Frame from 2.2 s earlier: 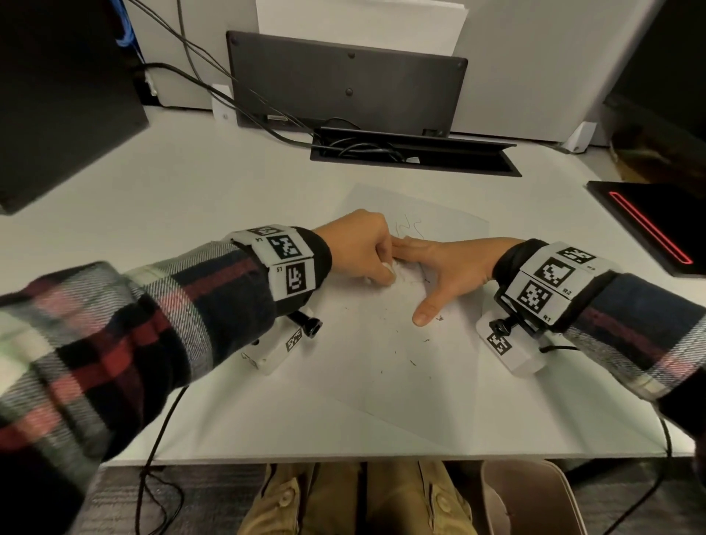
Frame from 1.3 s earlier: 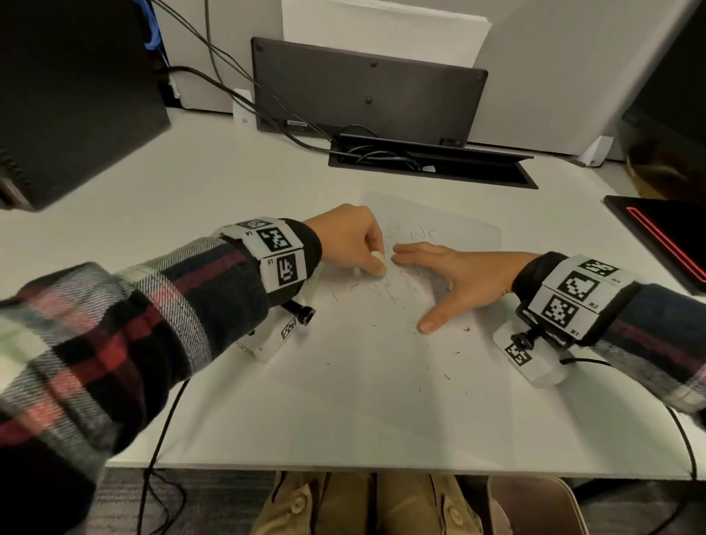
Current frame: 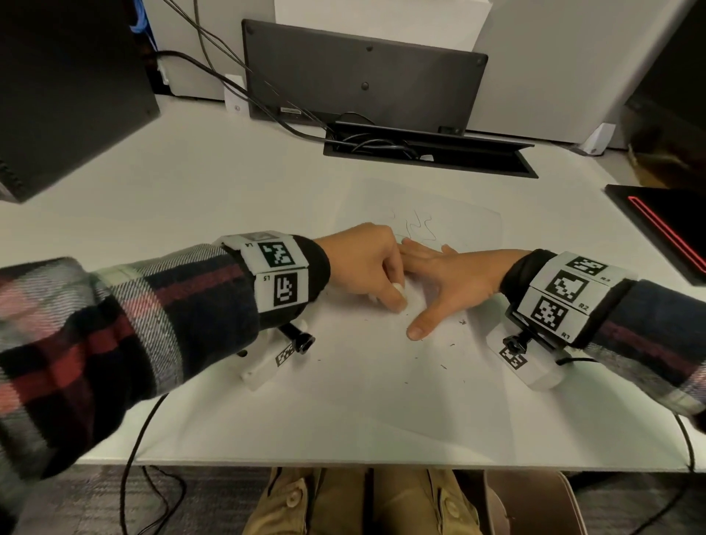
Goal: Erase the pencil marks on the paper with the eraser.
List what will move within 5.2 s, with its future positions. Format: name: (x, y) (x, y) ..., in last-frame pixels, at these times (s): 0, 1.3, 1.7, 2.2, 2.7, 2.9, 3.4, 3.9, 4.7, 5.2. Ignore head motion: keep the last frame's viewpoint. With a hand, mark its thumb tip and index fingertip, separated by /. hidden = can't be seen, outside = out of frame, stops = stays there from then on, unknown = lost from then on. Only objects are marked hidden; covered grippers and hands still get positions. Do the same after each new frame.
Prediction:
small white eraser: (397, 290) (378, 256) (387, 271) (384, 270) (383, 268) (367, 235) (361, 253) (374, 271) (378, 264) (379, 259)
left hand: (404, 298)/(397, 296) (387, 263)/(382, 259) (391, 280)/(386, 278) (390, 279)/(384, 278) (390, 278)/(385, 277) (381, 247)/(375, 243) (373, 264)/(366, 258) (381, 282)/(375, 279) (387, 276)/(382, 274) (387, 274)/(383, 275)
right hand: (406, 337)/(371, 257) (393, 319)/(369, 247) (392, 325)/(362, 253) (391, 325)/(363, 249) (394, 326)/(366, 250) (401, 320)/(382, 239) (391, 316)/(371, 242) (387, 332)/(357, 253) stops

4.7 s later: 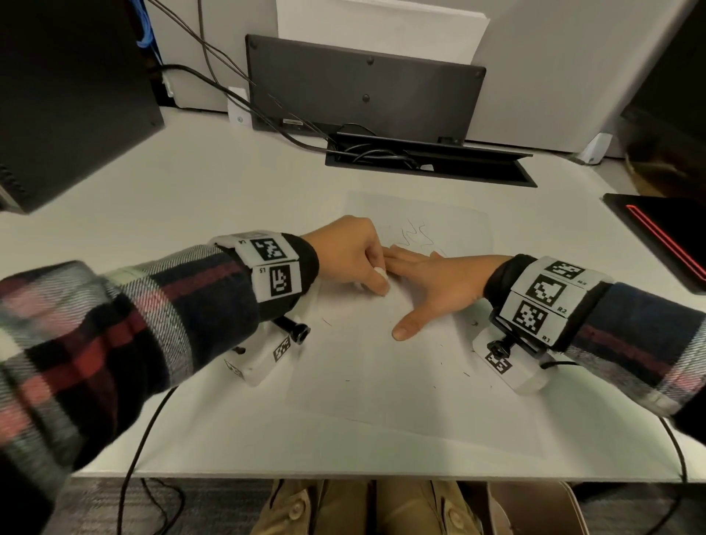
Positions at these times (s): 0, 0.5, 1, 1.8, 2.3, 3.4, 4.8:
small white eraser: (381, 274) (382, 269) (369, 259) (361, 283) (369, 288) (344, 264) (363, 287)
left hand: (390, 286)/(385, 284) (390, 284)/(386, 284) (381, 270)/(375, 266) (368, 294)/(367, 289) (374, 297)/(369, 292) (345, 275)/(350, 263) (346, 340)/(373, 256)
right hand: (390, 338)/(360, 260) (389, 340)/(360, 264) (389, 344)/(367, 255) (376, 334)/(352, 259) (376, 335)/(354, 260) (386, 293)/(374, 266) (357, 289)/(358, 287)

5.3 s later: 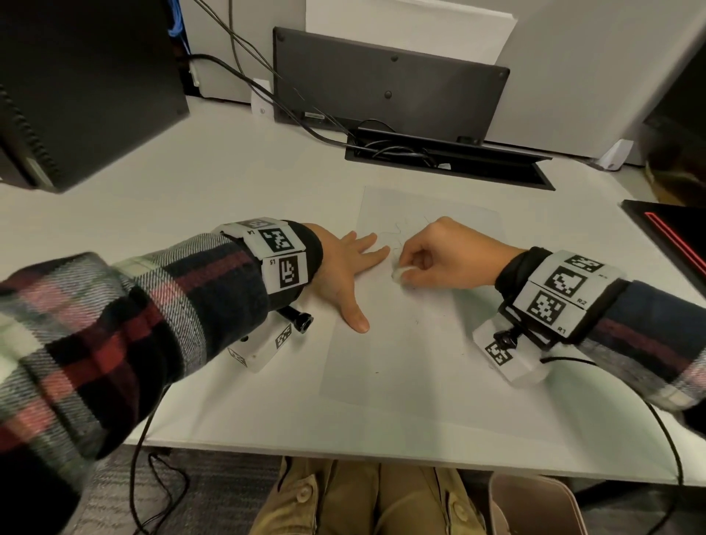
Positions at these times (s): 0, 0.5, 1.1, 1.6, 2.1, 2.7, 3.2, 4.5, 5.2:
small white eraser: (402, 274) (399, 276) (395, 295) (414, 265) (413, 278) (409, 279) (407, 258) (403, 258) (423, 251)
white paper sheet with pencil marks: (435, 306) (435, 306) (435, 306) (431, 309) (431, 310) (428, 328) (424, 328) (422, 330) (446, 308)
left hand: (363, 331)/(386, 246) (387, 319)/(393, 240) (384, 321)/(391, 240) (394, 316)/(389, 242) (401, 316)/(409, 239) (398, 320)/(396, 234) (398, 307)/(403, 242) (399, 310)/(402, 235) (394, 305)/(388, 239)
right hand: (392, 278)/(397, 278) (393, 282)/(394, 276) (393, 296)/(391, 291) (410, 271)/(405, 263) (410, 287)/(405, 281) (405, 284)/(399, 279) (402, 265)/(396, 258) (397, 266)/(393, 262) (418, 255)/(419, 250)

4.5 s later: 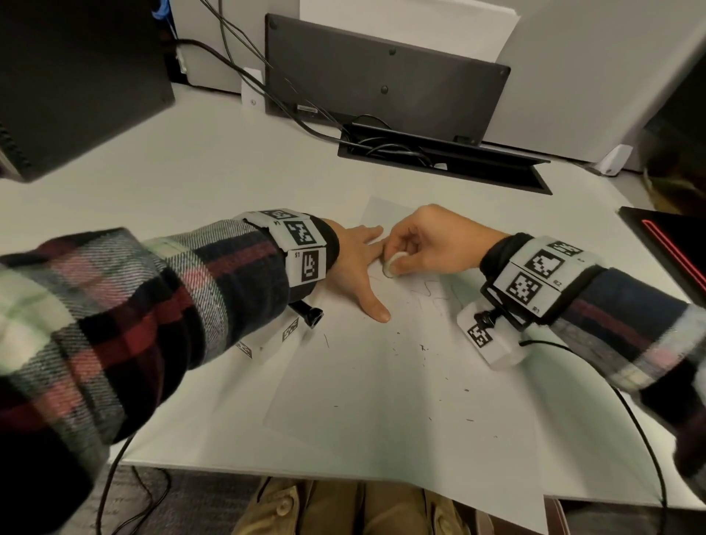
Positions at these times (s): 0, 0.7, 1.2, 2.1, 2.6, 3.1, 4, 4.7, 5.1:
small white eraser: (394, 264) (415, 257) (395, 289) (394, 272) (403, 280) (400, 293) (395, 258) (390, 271) (392, 253)
white paper sheet with pencil marks: (411, 340) (437, 318) (438, 318) (438, 318) (438, 318) (438, 318) (433, 327) stops
left hand: (388, 319)/(394, 238) (383, 313)/(379, 243) (392, 318)/(384, 238) (391, 321)/(383, 240) (391, 321)/(384, 239) (390, 319)/(383, 239) (389, 298)/(380, 228) (385, 311)/(380, 227) (384, 309)/(380, 226)
right hand: (387, 272)/(384, 267) (410, 261)/(410, 256) (387, 291)/(386, 287) (384, 282)/(385, 277) (395, 284)/(393, 280) (396, 291)/(393, 287) (391, 265)/(386, 258) (382, 276)/(382, 272) (384, 260)/(382, 256)

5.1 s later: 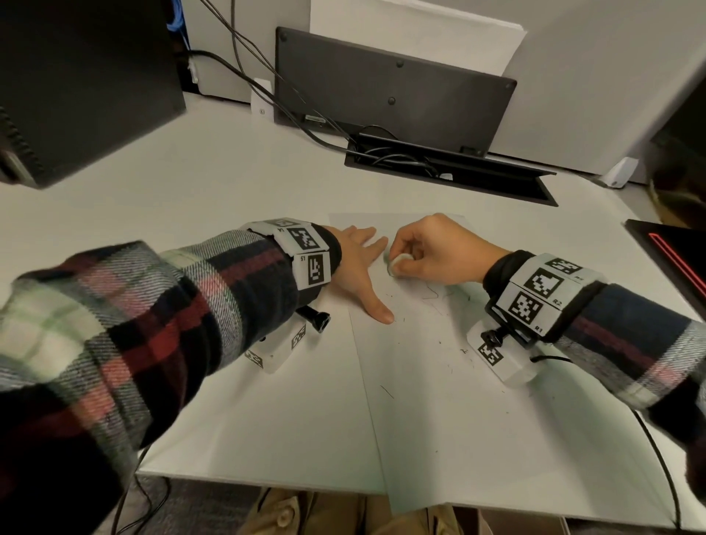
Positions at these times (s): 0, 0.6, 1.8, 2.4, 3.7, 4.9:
small white eraser: (397, 264) (397, 273) (409, 258) (389, 270) (395, 302) (402, 279)
white paper sheet with pencil marks: (438, 336) (438, 336) (430, 358) (420, 361) (425, 367) (425, 367)
right hand: (389, 271)/(387, 266) (390, 279)/(387, 274) (404, 263)/(401, 256) (382, 275)/(384, 268) (388, 303)/(383, 301) (394, 284)/(392, 281)

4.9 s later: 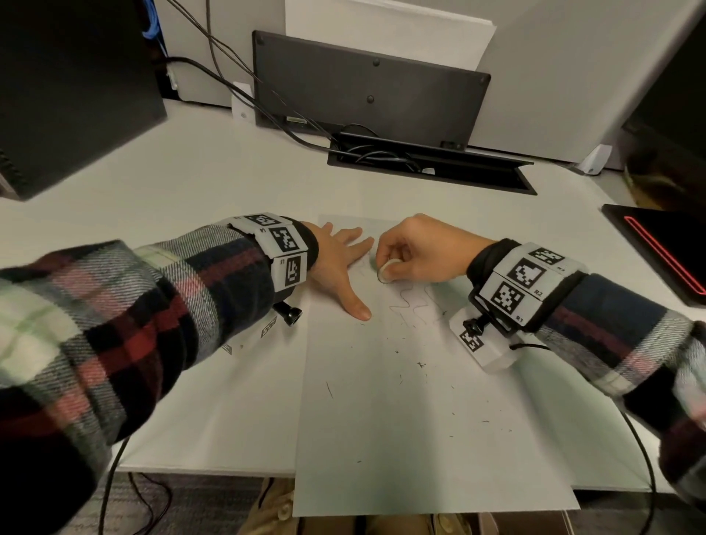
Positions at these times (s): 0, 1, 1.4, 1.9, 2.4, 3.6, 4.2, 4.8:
small white eraser: (386, 270) (350, 281) (353, 259) (354, 281) (363, 259) (369, 249) stops
left hand: (367, 319)/(372, 238) (350, 315)/(348, 236) (351, 315)/(344, 233) (351, 316)/(346, 234) (351, 317)/(352, 234) (362, 309)/(350, 225) (365, 302)/(358, 229) (364, 303)/(358, 229)
right hand: (379, 276)/(377, 273) (347, 283)/(344, 276) (346, 264)/(349, 258) (347, 286)/(346, 281) (357, 263)/(355, 258) (365, 256)/(364, 249) (362, 262)/(359, 256) (365, 260)/(363, 256)

